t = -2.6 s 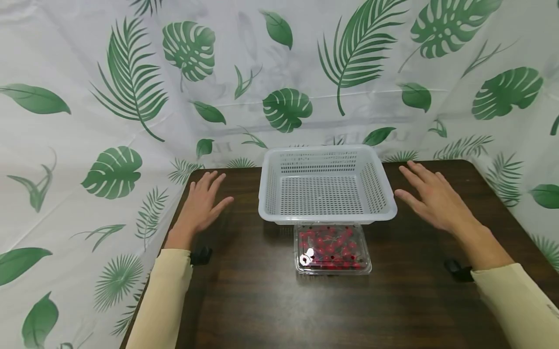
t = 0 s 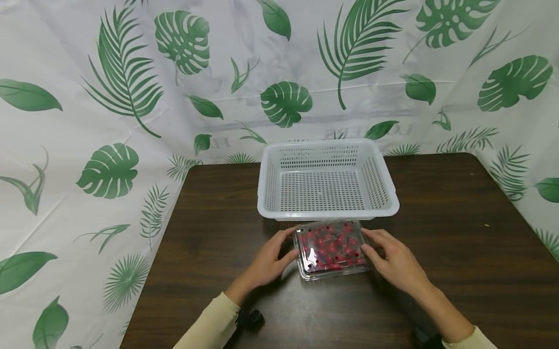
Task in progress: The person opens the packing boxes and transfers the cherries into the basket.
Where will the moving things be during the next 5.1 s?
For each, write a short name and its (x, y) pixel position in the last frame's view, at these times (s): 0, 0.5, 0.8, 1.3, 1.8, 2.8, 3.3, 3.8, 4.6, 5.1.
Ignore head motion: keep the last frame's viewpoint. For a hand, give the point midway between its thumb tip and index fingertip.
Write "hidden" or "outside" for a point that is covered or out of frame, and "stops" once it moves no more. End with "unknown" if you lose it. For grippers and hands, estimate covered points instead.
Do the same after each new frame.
clear plastic clamshell cherry box: (332, 249) (333, 257) (335, 258) (336, 259) (337, 259) (338, 261) (345, 261) (345, 261) (342, 262) (339, 261)
left hand: (300, 239) (299, 255) (301, 261) (301, 258) (313, 238) (334, 242) (324, 253) (324, 252) (318, 246) (311, 258)
right hand: (365, 238) (364, 234) (362, 231) (362, 231) (367, 234) (383, 244) (382, 245) (370, 257) (369, 261) (374, 252)

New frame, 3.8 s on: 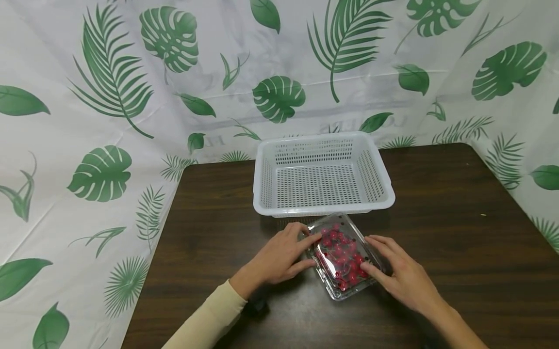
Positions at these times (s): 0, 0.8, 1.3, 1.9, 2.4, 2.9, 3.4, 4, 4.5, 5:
clear plastic clamshell cherry box: (342, 256) (339, 257) (337, 256) (333, 251) (330, 248) stops
left hand: (321, 248) (315, 242) (308, 254) (305, 263) (303, 261) (301, 259) (298, 250) (303, 252) (307, 249) (309, 248)
right hand: (366, 252) (366, 256) (371, 247) (362, 231) (357, 227) (358, 226) (358, 233) (331, 266) stops

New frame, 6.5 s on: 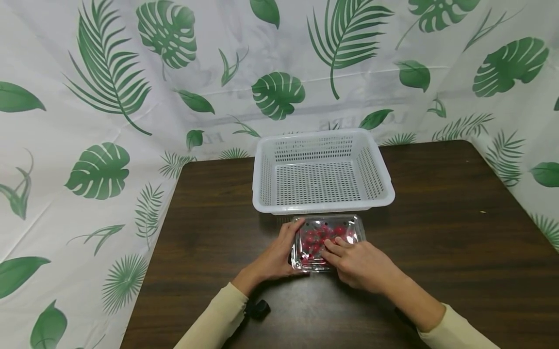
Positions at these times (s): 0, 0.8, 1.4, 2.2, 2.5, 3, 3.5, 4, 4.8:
clear plastic clamshell cherry box: (328, 243) (329, 244) (328, 244) (326, 243) (326, 244) (325, 244) (324, 246) (322, 254) (330, 259)
left hand: (308, 246) (309, 246) (308, 244) (303, 242) (300, 241) (299, 242) (297, 245) (294, 251) (292, 240)
right hand: (332, 261) (330, 259) (330, 255) (332, 243) (333, 239) (334, 230) (334, 220) (344, 212) (379, 227)

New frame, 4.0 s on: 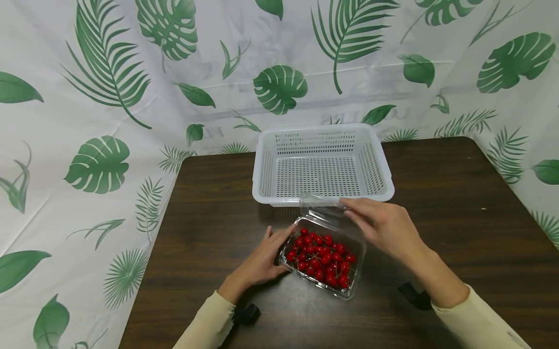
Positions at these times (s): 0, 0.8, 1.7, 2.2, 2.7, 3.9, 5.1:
clear plastic clamshell cherry box: (324, 250) (332, 255) (343, 253) (343, 249) (343, 247) stops
left hand: (295, 247) (293, 236) (294, 228) (293, 221) (295, 218) (280, 228) (279, 228)
right hand: (346, 209) (382, 223) (400, 242) (396, 241) (395, 241) (400, 229) (331, 229)

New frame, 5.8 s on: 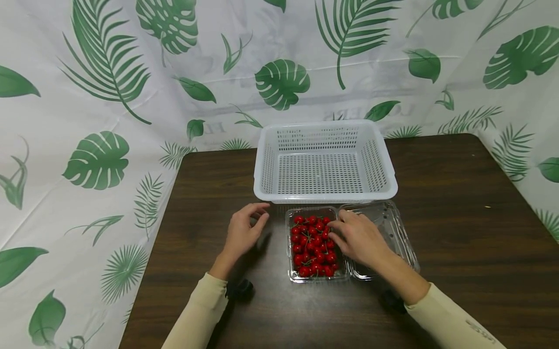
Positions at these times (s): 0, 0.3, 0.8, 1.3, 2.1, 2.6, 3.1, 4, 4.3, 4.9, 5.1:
red cherry: (325, 236) (325, 236) (325, 235) (330, 239) (340, 186) (342, 191) (335, 184) stops
left hand: (271, 210) (261, 197) (260, 191) stops
right hand: (332, 232) (331, 233) (332, 235) (335, 231) (352, 177) (351, 184) (352, 184) (352, 196) (334, 225) (314, 279) (314, 284)

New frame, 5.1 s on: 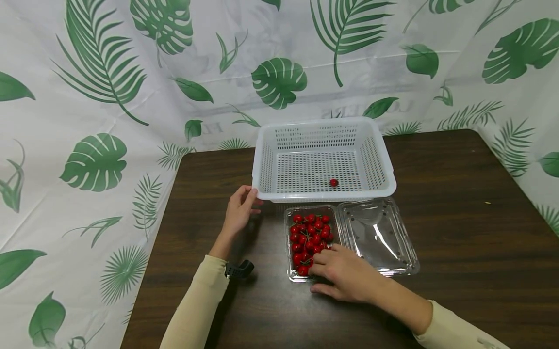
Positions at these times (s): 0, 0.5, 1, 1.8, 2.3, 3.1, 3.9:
red cherry: hidden hidden (320, 267) (343, 183) stops
right hand: (314, 283) (316, 280) (317, 264) (350, 182) (348, 183) (346, 187) (310, 257)

